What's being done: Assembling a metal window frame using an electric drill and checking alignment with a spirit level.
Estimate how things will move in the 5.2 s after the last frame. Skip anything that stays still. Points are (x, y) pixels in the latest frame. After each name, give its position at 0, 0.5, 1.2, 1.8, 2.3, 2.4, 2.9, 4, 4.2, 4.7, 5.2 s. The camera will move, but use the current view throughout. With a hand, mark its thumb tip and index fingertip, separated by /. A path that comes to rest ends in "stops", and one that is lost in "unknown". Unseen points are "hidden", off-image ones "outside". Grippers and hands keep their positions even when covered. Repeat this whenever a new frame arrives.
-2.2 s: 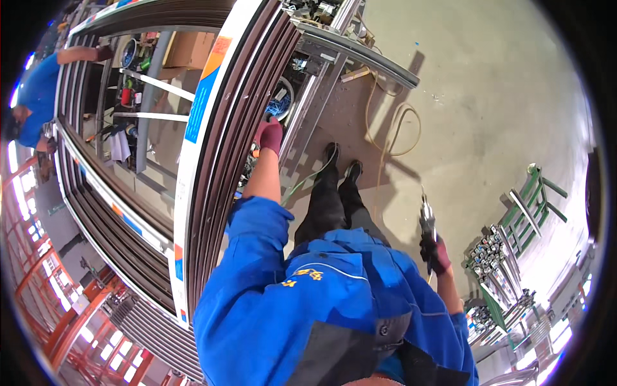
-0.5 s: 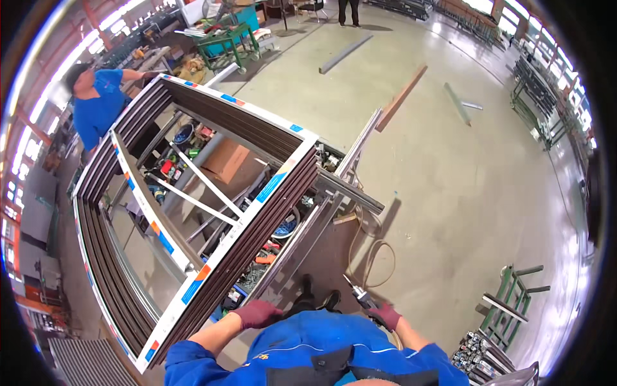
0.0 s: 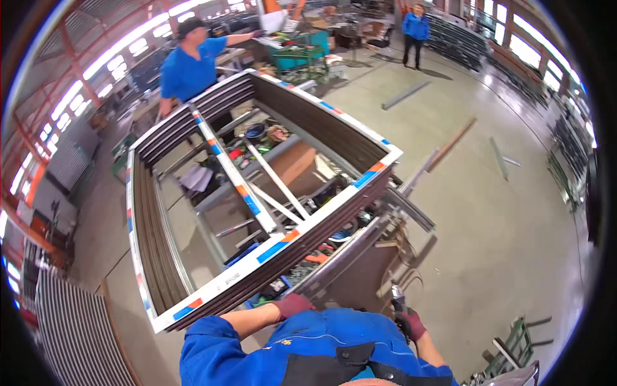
pneumatic drill with silver head: (398, 300) (344, 303) (343, 308) (355, 303) (359, 289) (352, 294) (322, 301) (311, 293) (309, 289) (310, 289) (307, 281)
left hand: (308, 316)/(311, 311) (307, 258)/(312, 257) (303, 261)/(308, 259) (323, 263)/(327, 260) (273, 246)/(282, 241) (269, 228)/(273, 222) (299, 226)/(284, 221) (298, 220)/(285, 220) (294, 226)/(287, 220) (299, 222)/(288, 222) (305, 224)/(286, 225)
right hand: (397, 313)/(397, 315) (346, 330)/(353, 315) (349, 331)/(351, 317) (356, 327)/(369, 304) (366, 314)/(370, 296) (360, 316)/(366, 299) (325, 324)/(343, 305) (309, 313)/(330, 297) (308, 312)/(330, 294) (307, 312)/(328, 291) (308, 303)/(324, 286)

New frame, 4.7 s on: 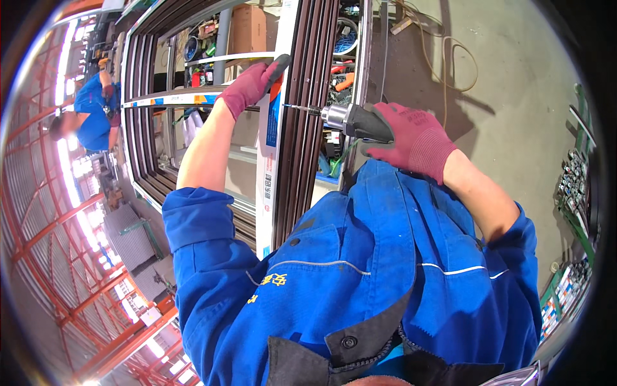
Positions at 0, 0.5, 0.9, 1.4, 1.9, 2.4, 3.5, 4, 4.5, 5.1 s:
pneumatic drill with silver head: (355, 122) (341, 115) (343, 113) (318, 90) (233, 107) (350, 97) (383, 119) (376, 114) (372, 114) (354, 109)
left hand: (279, 64)/(272, 75) (282, 59)/(272, 80) (273, 60)/(265, 76) (239, 148)/(231, 127) (256, 205)/(251, 192) (265, 145)/(261, 134) (315, 105)/(316, 95) (310, 104)/(311, 95) (263, 143)/(255, 141) (267, 139)/(263, 143)
right hand: (373, 153)/(378, 108) (365, 141)/(367, 105) (373, 147)/(370, 102) (346, 121)/(338, 74) (259, 102)/(235, 83) (386, 124)/(368, 83) (404, 146)/(405, 104) (394, 139)/(394, 106) (391, 135)/(394, 112) (371, 130)/(374, 102)

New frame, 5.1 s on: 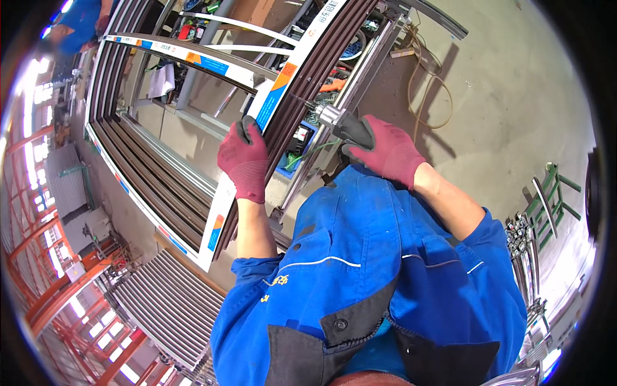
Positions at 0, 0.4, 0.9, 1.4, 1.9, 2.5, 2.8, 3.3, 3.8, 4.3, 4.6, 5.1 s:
pneumatic drill with silver head: (344, 124) (351, 127) (360, 123) hidden hidden hidden hidden hidden hidden hidden hidden hidden
long white bar: hidden hidden hidden hidden (236, 187) (252, 185) (293, 181) (242, 119) (229, 125) (224, 130) (224, 136) (228, 145)
left hand: (250, 124)/(243, 125) (250, 132)/(240, 128) (231, 146)/(231, 149) (243, 141)/(248, 159) (247, 151)/(243, 151) (294, 162)/(270, 155) (333, 169)/(316, 157) (231, 173)/(213, 178) (230, 165)/(214, 171) (231, 168)/(210, 172) (229, 167)/(208, 173) (236, 167)/(213, 172)
right hand: (354, 148)/(364, 123) (361, 155)/(367, 130) (365, 143)/(378, 123) (333, 122)/(331, 117) (377, 129)/(382, 119) (385, 113)/(385, 91) (355, 158)/(344, 132) (421, 94)/(436, 68) (354, 114)/(348, 81) (303, 109)/(277, 85) (302, 103)/(277, 84) (306, 92)/(282, 82)

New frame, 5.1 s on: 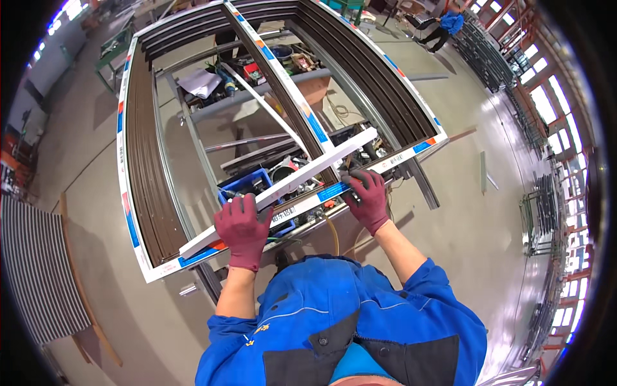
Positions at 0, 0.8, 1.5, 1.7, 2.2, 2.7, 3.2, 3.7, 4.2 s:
long white bar: (281, 188) (279, 180) (276, 174) (275, 170) (270, 169) (295, 186) (286, 180) (280, 179) (238, 172)
mallet with dark handle: hidden hidden hidden hidden hidden hidden hidden (388, 232) (365, 180)
left hand: (268, 209)/(250, 198) (259, 207)/(244, 198) (254, 206)/(241, 196) (250, 203)/(237, 193) (237, 216)/(226, 204) (245, 225)/(238, 207) (250, 220)/(239, 203) (263, 204)/(246, 195) (226, 201)/(208, 195)
right hand: (349, 195)/(347, 179) (339, 194)/(341, 181) (348, 233)/(348, 224) (344, 248)/(343, 242) (325, 203)/(326, 198) (316, 194)/(320, 190) (319, 195)/(316, 195) (395, 249)/(392, 248) (384, 203)/(381, 190)

